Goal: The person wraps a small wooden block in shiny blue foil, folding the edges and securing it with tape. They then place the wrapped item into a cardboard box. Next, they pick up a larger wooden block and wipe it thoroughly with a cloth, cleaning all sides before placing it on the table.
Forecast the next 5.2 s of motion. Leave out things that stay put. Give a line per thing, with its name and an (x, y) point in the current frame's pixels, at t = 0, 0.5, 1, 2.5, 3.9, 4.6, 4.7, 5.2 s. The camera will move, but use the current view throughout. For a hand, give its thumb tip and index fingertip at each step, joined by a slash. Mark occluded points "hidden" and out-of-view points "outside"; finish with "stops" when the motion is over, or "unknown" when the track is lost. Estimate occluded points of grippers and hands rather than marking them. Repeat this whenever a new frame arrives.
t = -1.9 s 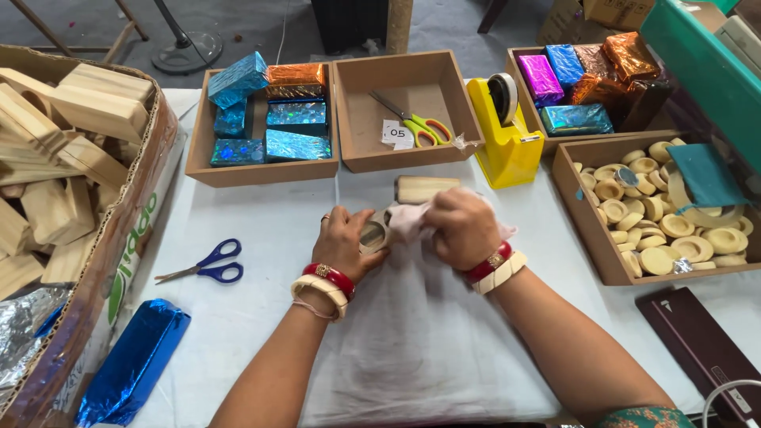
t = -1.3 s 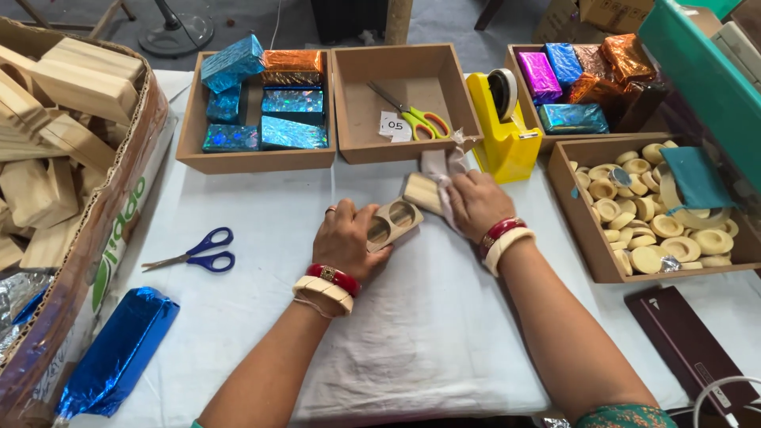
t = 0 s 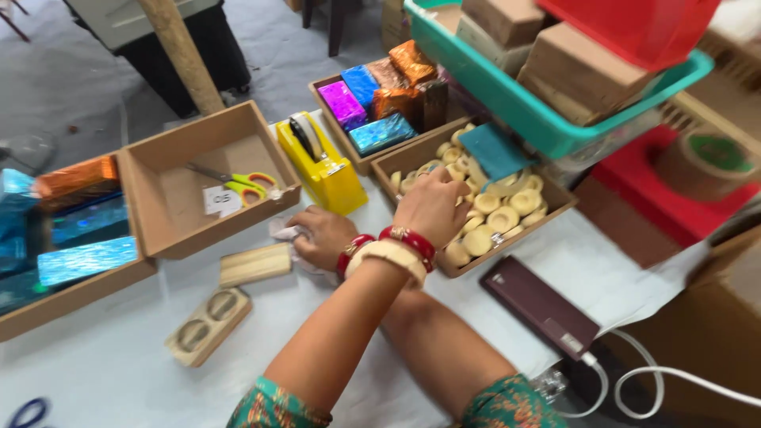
pale pink cloth: (291, 238) (294, 241) (290, 242) (225, 271) (257, 259) (302, 299) (303, 292) (296, 263)
small round wooden disc: hidden hidden hidden hidden (213, 264) (168, 247) (161, 244) (203, 268)
left hand: (467, 204)/(466, 194) (452, 218)/(469, 203) (460, 235)/(471, 213) (244, 251)/(265, 240) (254, 274)/(264, 251) (222, 265)/(226, 238) (206, 261)/(194, 239) (229, 287)/(228, 261)
right hand: (298, 239)/(288, 226) (295, 241)/(288, 229) (295, 240)/(287, 229) (233, 271)/(214, 239) (269, 273)/(254, 253) (284, 285)/(267, 287) (284, 269)/(263, 270) (284, 240)/(263, 234)

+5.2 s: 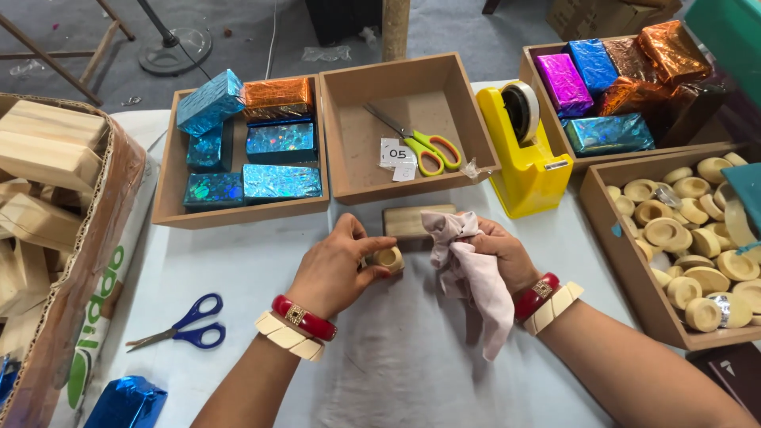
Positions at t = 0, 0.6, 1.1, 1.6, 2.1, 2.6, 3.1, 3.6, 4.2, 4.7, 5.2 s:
pale pink cloth: (472, 273) (467, 274) (400, 297) (445, 289) (445, 285) (449, 281) (450, 279) (462, 303) (467, 270) (470, 266) (466, 278)
wooden block with two round holes: (380, 265) (380, 265) (380, 265) (380, 265) (380, 265) (380, 265) (380, 265) (380, 265) (380, 265) (380, 265) (404, 288)
flat wooden lid block: (416, 222) (416, 222) (416, 222) (416, 222) (416, 222) (416, 222) (416, 222) (416, 222) (416, 222) (416, 222) (432, 232)
small round wooden disc: hidden hidden hidden hidden (436, 258) (431, 268) (426, 268) (388, 272) (349, 275) (354, 275) (383, 287)
left hand: (387, 273)/(390, 243) (380, 253)/(377, 237) (354, 232)/(390, 236) (419, 263)/(438, 267) (425, 269)/(428, 247) (415, 259)/(426, 247) (432, 279)/(426, 237) (426, 288)/(438, 255) (342, 295)/(359, 252) (340, 281)/(340, 269) (383, 318)/(403, 262)
right hand: (466, 243)/(438, 226) (466, 244)/(437, 226) (413, 326)/(393, 292) (448, 271)/(441, 247) (434, 271)/(445, 248) (442, 289)/(441, 253) (444, 294)/(439, 259) (455, 255)/(436, 258) (467, 228)/(465, 223) (468, 225)/(471, 215) (465, 239)/(463, 197)

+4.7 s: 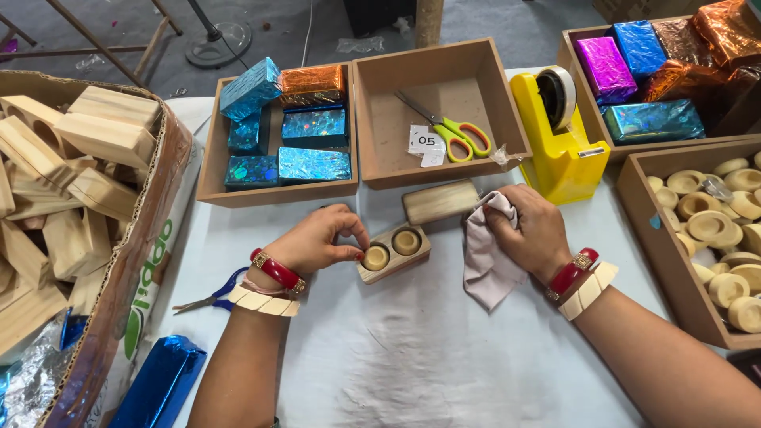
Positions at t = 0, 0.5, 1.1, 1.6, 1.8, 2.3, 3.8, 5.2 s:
pale pink cloth: (490, 252) (485, 264) (479, 243) (433, 249) (430, 264) (485, 238) (427, 236) (457, 208)
wooden block with two round holes: (392, 252) (423, 270) (437, 300) (440, 281) (441, 274) (443, 259) hidden (434, 242)
flat wooden lid block: (440, 201) (452, 214) (444, 279) (444, 264) (444, 259) (444, 246) hidden (439, 231)
small round wooden disc: (375, 257) (403, 269) hidden hidden hidden hidden hidden hidden
left hand: (361, 262)/(362, 250) (402, 299)/(423, 245) (424, 299)/(442, 215) (433, 269)/(418, 195) (431, 266)/(414, 187) (434, 274)/(423, 203) (414, 222)/(410, 227) (435, 257)/(419, 215)
right hand: (490, 211)/(493, 201) (486, 225)/(486, 183) (475, 240)/(468, 213) (437, 278)/(429, 238) (431, 287)/(415, 246) (499, 268)/(467, 225) (439, 271)/(444, 210) (463, 243)/(453, 191)

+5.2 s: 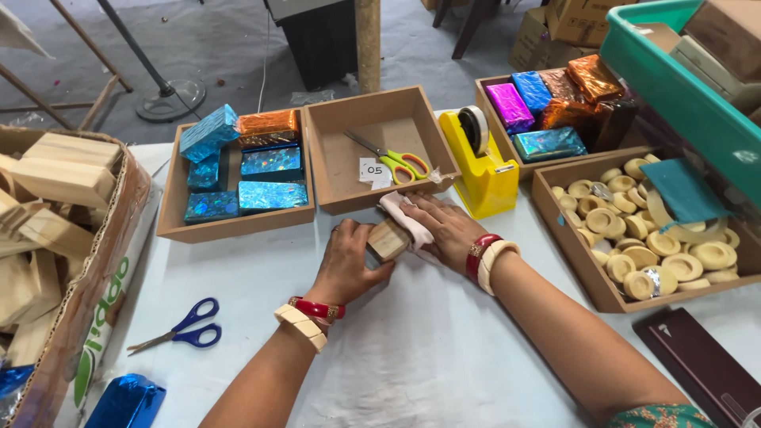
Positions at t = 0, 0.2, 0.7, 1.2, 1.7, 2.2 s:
pale pink cloth: (407, 220) (436, 216) (396, 252) (435, 201) (434, 218) (506, 221)
wooden block with two round holes: (390, 251) (390, 245) (395, 258) (402, 272) (404, 263) (404, 249)
flat wooden lid block: (391, 237) (390, 232) (397, 241) (404, 252) (405, 249) (401, 235)
left hand: (392, 265)/(375, 229) (383, 266)/(365, 230) (402, 284)/(406, 290) (421, 299)/(389, 240) (407, 286)/(374, 223) (393, 263)/(375, 228)
right hand: (415, 250)/(402, 205) (440, 229)/(436, 203) (411, 272)/(387, 238) (440, 220)/(435, 186) (439, 224)/(430, 209) (510, 233)/(514, 214)

